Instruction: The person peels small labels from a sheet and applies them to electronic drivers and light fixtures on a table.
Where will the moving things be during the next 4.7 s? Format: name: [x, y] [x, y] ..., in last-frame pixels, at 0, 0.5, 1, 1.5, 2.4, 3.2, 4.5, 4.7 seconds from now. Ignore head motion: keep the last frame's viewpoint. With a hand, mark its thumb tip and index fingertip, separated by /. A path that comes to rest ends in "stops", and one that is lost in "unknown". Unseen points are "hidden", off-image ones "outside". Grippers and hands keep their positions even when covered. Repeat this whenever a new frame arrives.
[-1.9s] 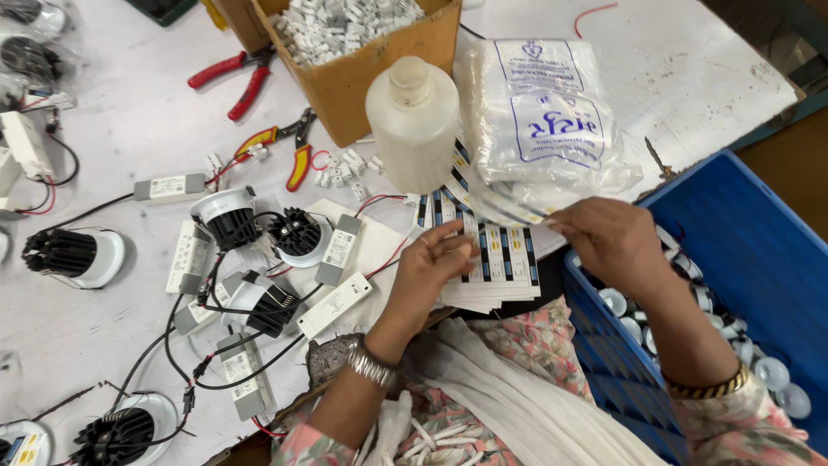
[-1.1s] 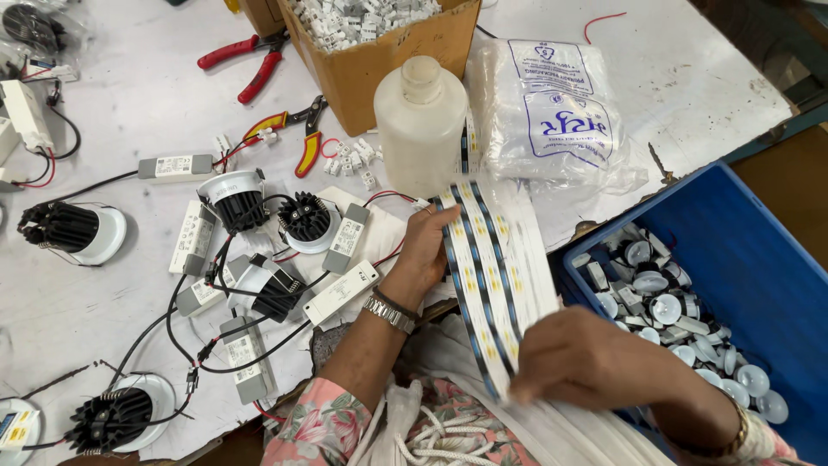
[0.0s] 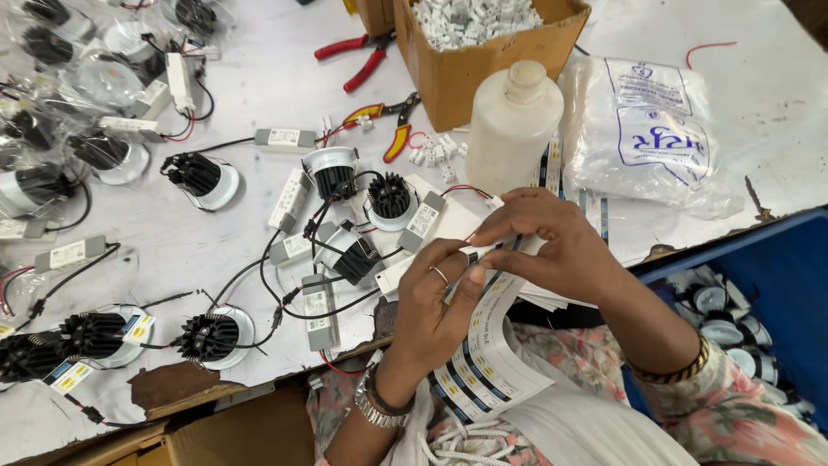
printed label sheet: [485, 343] [485, 345] [478, 345] [479, 345] [473, 289] [414, 181] [400, 184] [400, 184]
small blue, white and yellow label: hidden hidden hidden hidden hidden hidden [238, 223] [255, 200]
white downlight with black finned heatsink: [215, 337] [215, 337] [215, 337] [215, 337] [215, 337] [215, 337] [215, 337] [193, 322]
left hand: [478, 270]/[474, 267] [464, 279]/[466, 245] [439, 259]/[438, 229] [436, 256]/[441, 229] [409, 207]/[415, 191] [290, 117]/[266, 90] [227, 335]/[235, 330] [224, 336]/[234, 330]
right hand: [485, 266]/[481, 245] [479, 270]/[477, 255] [453, 276]/[454, 263] [457, 272]/[456, 267] [494, 321]/[503, 317] [503, 299]/[512, 288] [259, 271]/[192, 254] [265, 251]/[191, 222]

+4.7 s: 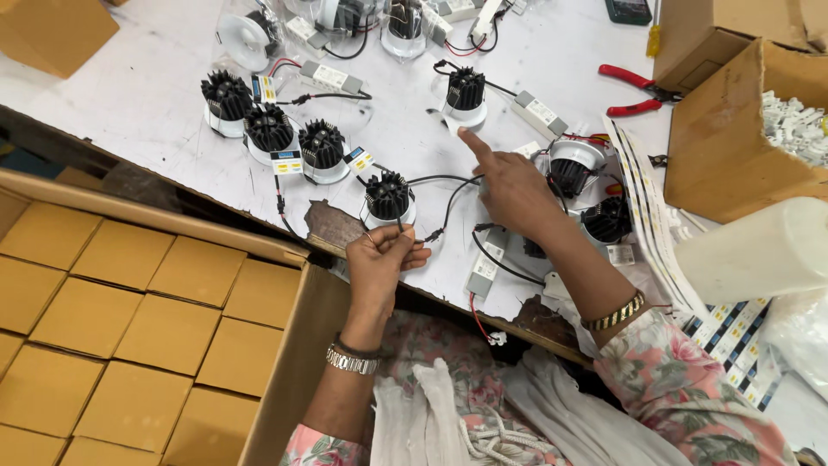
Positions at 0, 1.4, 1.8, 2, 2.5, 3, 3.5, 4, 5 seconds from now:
small blue, white and yellow label: [528, 150] [437, 214] [402, 228] [401, 237] [421, 250] [432, 250] [417, 255] stops
white downlight with black finned heatsink: [388, 201] [375, 195] [383, 204] [388, 209] [394, 222] [401, 225] stops
grey and white LED driver: [592, 178] [592, 178] [592, 178] [485, 218] [494, 230] stops
left hand: [409, 231]/[413, 231] [403, 231]/[396, 218] [405, 244]/[403, 239] [409, 246]/[406, 243] [421, 266]/[419, 256] [422, 264]/[421, 257] [422, 269]/[418, 262] [429, 269]/[420, 260] [421, 262]/[421, 260]
right hand: [489, 192]/[466, 128] [441, 210]/[442, 211] [420, 221]/[423, 226] [419, 231]/[424, 234] [441, 243]/[444, 247] [451, 248]/[453, 251] [436, 251]/[440, 252] stops

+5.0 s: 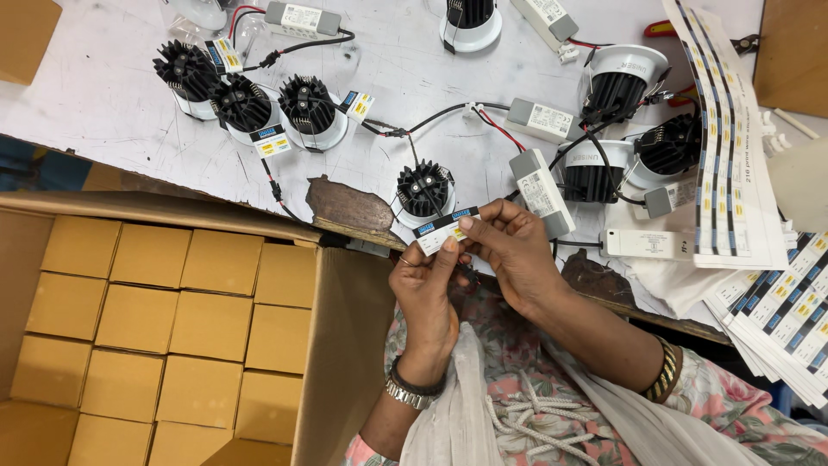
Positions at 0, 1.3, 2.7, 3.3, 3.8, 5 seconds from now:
small blue, white and yellow label: [445, 230] [457, 229] [482, 215] stops
white downlight with black finned heatsink: [423, 193] [426, 194] [443, 189] stops
grey and white LED driver: [541, 193] [541, 193] [514, 177] stops
left hand: [451, 241]/[452, 236] [440, 237]/[457, 238] [461, 217]/[481, 222] [466, 219]/[478, 216] stops
right hand: [469, 221]/[473, 221] [466, 223]/[475, 225] [495, 209]/[498, 208] [496, 207]/[499, 206] stops

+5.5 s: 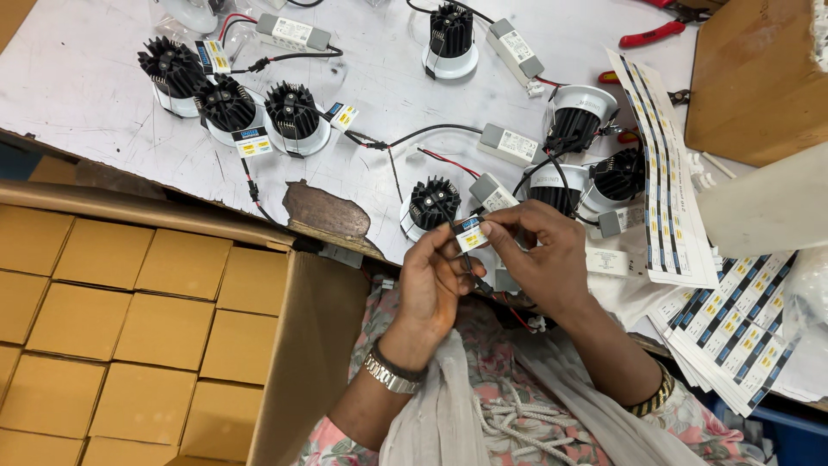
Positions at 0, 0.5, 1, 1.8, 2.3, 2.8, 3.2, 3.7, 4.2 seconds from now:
small blue, white and yellow label: [470, 234] [469, 234] [468, 232] [470, 233] [486, 226] [487, 227] [489, 216] [495, 227] [497, 232]
white downlight with black finned heatsink: [433, 207] [431, 207] [434, 218] [434, 218] [432, 233] [430, 248] [439, 254] stops
left hand: [440, 225]/[456, 237] [456, 229]/[466, 244] [464, 215]/[458, 212] [469, 212]/[457, 212] [479, 207]/[465, 211] [484, 213]/[480, 226] [487, 205]/[477, 215] [492, 203]/[476, 212] [494, 203]/[474, 219]
right hand: [486, 226]/[487, 217] [481, 232]/[483, 223] [484, 229]/[486, 224] [480, 229]/[483, 223] [492, 223]/[491, 215] [508, 230]/[491, 224] [500, 227]/[494, 221] [504, 247]/[495, 240] [514, 257]/[501, 249]

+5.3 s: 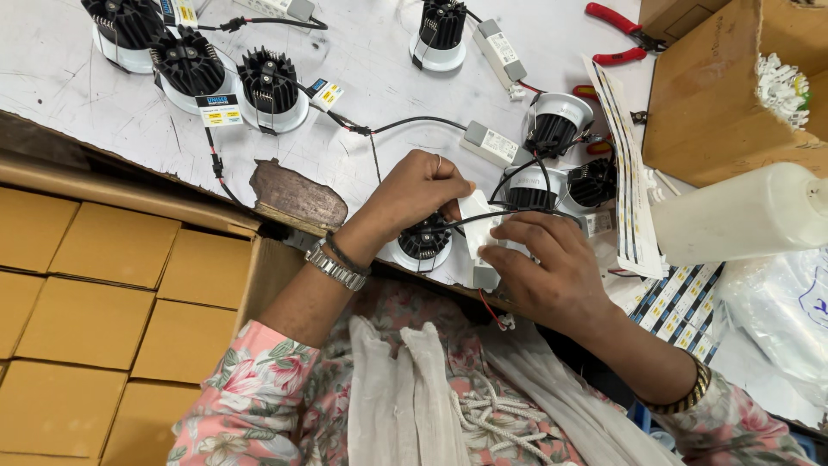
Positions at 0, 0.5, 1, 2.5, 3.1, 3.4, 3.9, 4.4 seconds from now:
right hand: [500, 260]/[487, 251] [489, 226]/[484, 217] [500, 256]/[487, 247] [511, 273]/[490, 255] [508, 272]/[484, 253] [510, 263]/[485, 252] [480, 215]/[479, 206] [480, 211]/[479, 199]

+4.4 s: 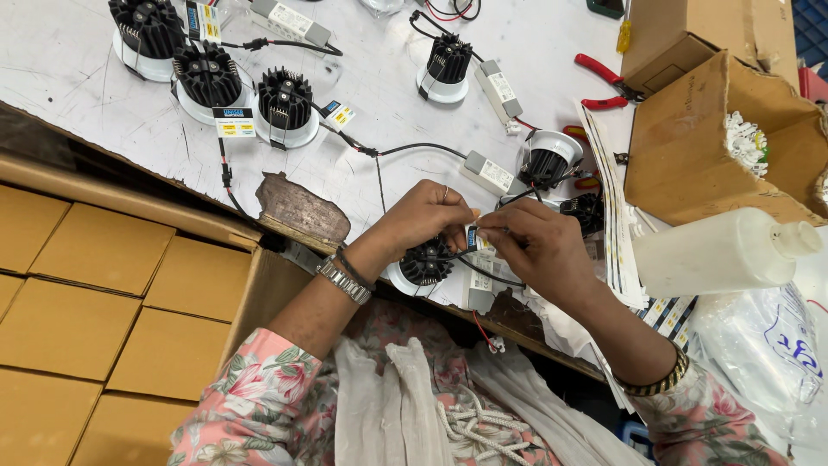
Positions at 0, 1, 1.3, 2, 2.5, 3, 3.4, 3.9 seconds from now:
small blue, white and yellow label: [477, 238] [505, 256] [552, 312] [485, 258] [470, 285] [446, 326] [464, 302] [488, 240]
white downlight with black finned heatsink: [422, 264] [428, 272] [424, 263] [425, 209] [409, 193] [375, 186] [411, 186] [412, 203]
grey and white LED driver: hidden hidden hidden [477, 221] [468, 212] [465, 227] [460, 222] [458, 223]
left hand: [475, 213]/[467, 231] [461, 254]/[462, 249] [455, 247]/[455, 241] [451, 207]/[449, 210] [409, 228]/[430, 242] [376, 219]/[363, 244] [430, 213]/[407, 221] [438, 265]/[434, 245]
right hand: [484, 235]/[484, 224] [505, 256]/[510, 260] [518, 292]/[521, 292] [504, 235]/[504, 229] [489, 260]/[482, 256] [456, 297]/[453, 290] [476, 278]/[472, 273] [505, 243]/[503, 242]

